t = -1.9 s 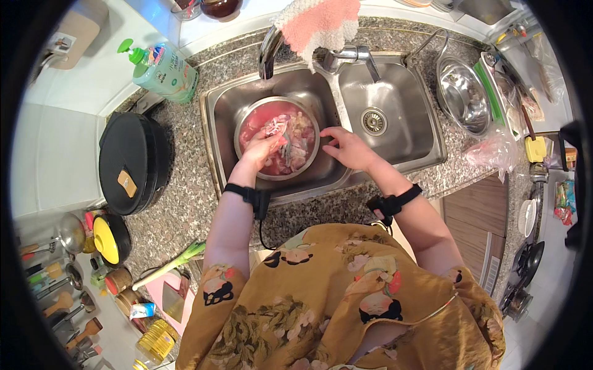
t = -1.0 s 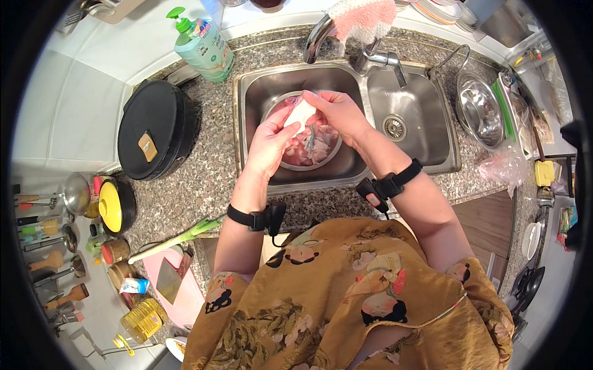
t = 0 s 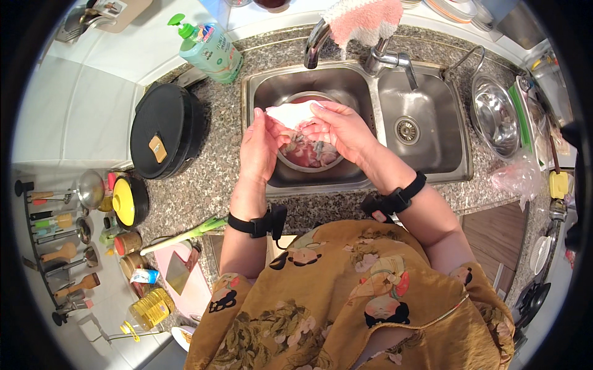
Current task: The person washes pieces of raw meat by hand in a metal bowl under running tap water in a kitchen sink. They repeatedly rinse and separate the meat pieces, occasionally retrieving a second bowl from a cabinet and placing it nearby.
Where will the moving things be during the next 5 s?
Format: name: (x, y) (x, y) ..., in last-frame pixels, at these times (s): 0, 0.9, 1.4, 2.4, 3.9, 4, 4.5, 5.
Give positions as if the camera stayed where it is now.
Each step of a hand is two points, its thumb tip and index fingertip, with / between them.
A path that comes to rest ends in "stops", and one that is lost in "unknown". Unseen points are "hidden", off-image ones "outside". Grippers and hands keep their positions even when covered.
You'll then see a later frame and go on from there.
pink meat piece with white skin: (292, 115) (290, 120) (293, 112) (407, 85) (307, 104) (313, 107) (492, 104) (493, 124)
left hand: (263, 111)/(281, 109) (280, 125)/(287, 107) (279, 123)/(290, 112) (297, 123)/(304, 116) (292, 89)/(311, 88) (300, 87)/(317, 85) (299, 95)/(313, 93) (281, 122)/(290, 118)
right hand: (315, 105)/(304, 109) (306, 124)/(304, 121) (301, 130)/(297, 115) (398, 90)/(407, 75) (305, 107)/(305, 96) (319, 111)/(318, 101) (484, 98)/(492, 92) (407, 132)/(406, 128)

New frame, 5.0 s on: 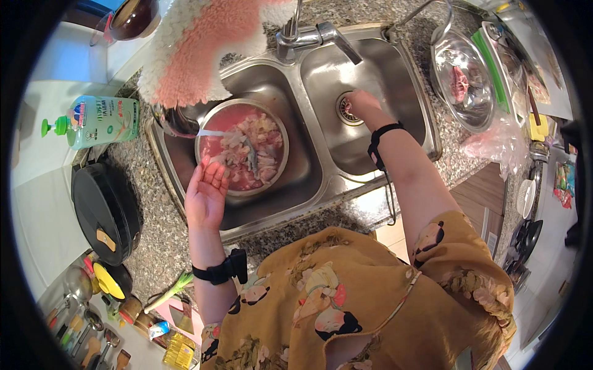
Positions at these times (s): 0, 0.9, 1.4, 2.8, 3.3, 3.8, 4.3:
small meat scrap: (349, 105) (359, 87) (290, 116) (214, 134) hidden hidden hidden
left hand: (198, 169)/(206, 158) (196, 172)/(202, 162) (198, 187)/(204, 175) (191, 209)/(196, 198) (200, 192)/(205, 181) (217, 176)/(223, 169) (205, 181)/(211, 170)
right hand: (353, 109)/(351, 103) (363, 88)/(357, 84) (301, 111)/(291, 101) (217, 123)/(211, 118) (234, 135)/(233, 132) (456, 70)/(457, 62) (258, 167)/(251, 162)

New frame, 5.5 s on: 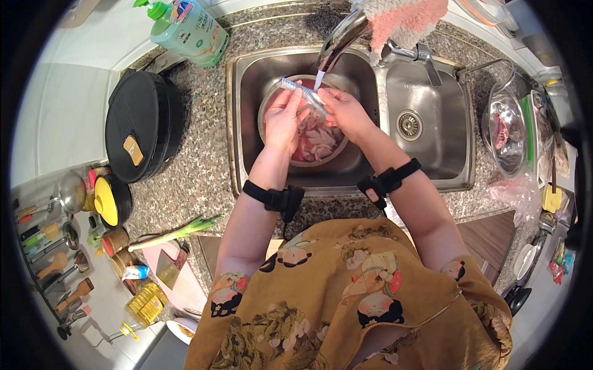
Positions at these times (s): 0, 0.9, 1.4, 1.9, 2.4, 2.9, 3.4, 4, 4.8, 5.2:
gray chicken foot: (304, 94) (316, 97) (463, 85) hidden hidden hidden hidden hidden hidden hidden
left hand: (300, 91)/(300, 91) (299, 75)/(306, 70) (284, 122)/(288, 123) (280, 127)/(276, 122) (280, 143)/(279, 147) stops
right hand: (320, 92)/(312, 97) (311, 88)/(304, 85) (461, 92)/(457, 88) (485, 104)/(492, 96) (311, 116)/(316, 95) (310, 118)/(317, 96) unknown

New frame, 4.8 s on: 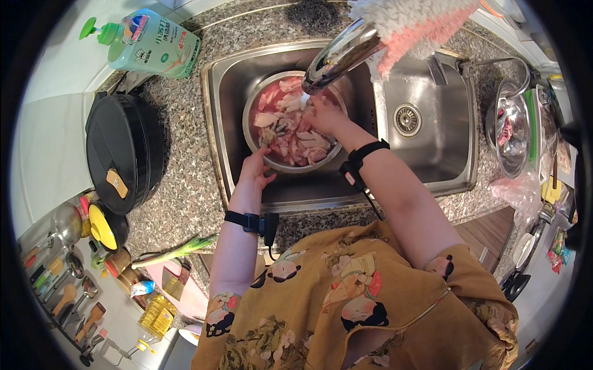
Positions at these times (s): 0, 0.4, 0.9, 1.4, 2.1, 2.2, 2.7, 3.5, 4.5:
small pink and white meat chunk: hidden hidden hidden (301, 101) (300, 108) (300, 109) (308, 108) (310, 110) (357, 110)
left hand: (269, 148)/(269, 149) (270, 149)/(270, 152) (271, 150)/(269, 153) (294, 123)/(281, 108) (298, 120)/(292, 101) (294, 121)/(290, 102) (293, 123)/(286, 99) (283, 115)/(282, 101) (275, 135)/(272, 127)
right hand: (305, 117)/(309, 92) (285, 107)/(289, 93) (299, 104)/(301, 98) (304, 104)/(307, 98) (309, 105)/(301, 101) (311, 108)/(301, 101) (317, 102)/(305, 87) (321, 104)/(309, 84) (354, 109)/(353, 89)

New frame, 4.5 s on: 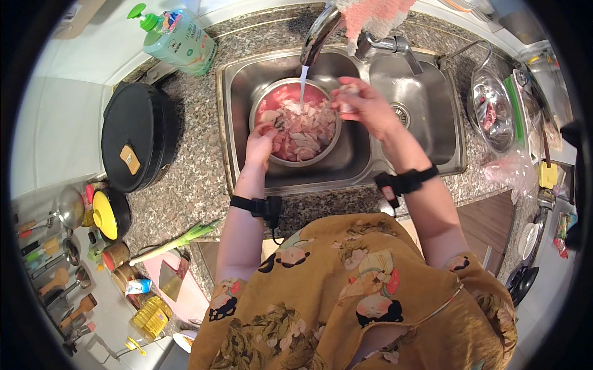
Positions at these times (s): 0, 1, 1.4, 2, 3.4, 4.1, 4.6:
meat piece with loose white skin: hidden hidden (302, 148) (289, 107) (294, 92) (301, 96) (304, 95)
left hand: (278, 129)/(275, 123) (308, 160)/(309, 144) (300, 153)/(300, 143) (273, 105)/(282, 101) (284, 89)/(286, 83) (285, 99)/(285, 92) (293, 95)/(290, 86)
right hand: (344, 95)/(342, 81) (319, 137)/(315, 127) (308, 155)/(303, 142) (300, 108)/(292, 101) (292, 93)/(288, 87) (301, 86)/(296, 87) (300, 96)/(296, 86)

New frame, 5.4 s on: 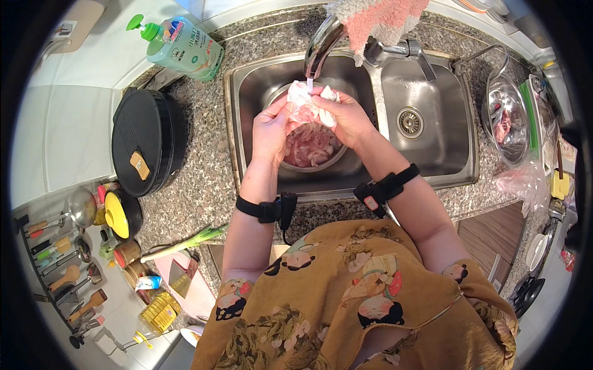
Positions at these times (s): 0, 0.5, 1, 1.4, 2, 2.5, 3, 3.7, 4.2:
meat piece with loose white skin: (310, 105) (312, 113) (317, 107) (317, 102) (305, 101) (310, 93) (306, 94) (409, 97) (512, 113)
left hand: (293, 103)/(296, 94) (300, 108)/(302, 101) (309, 119)/(304, 102) (310, 117)/(302, 105) (294, 106)/(294, 94) (303, 103)/(299, 83) (294, 105)/(292, 95) (274, 128)/(273, 121) (289, 135)/(288, 129)
right hand: (317, 95)/(310, 92) (314, 94)/(299, 94) (330, 92)/(304, 89) (331, 88)/(310, 84) (309, 106)/(304, 96) (312, 94)/(319, 73) (306, 99)/(302, 84) (418, 105)/(415, 86) (506, 107)/(509, 109)

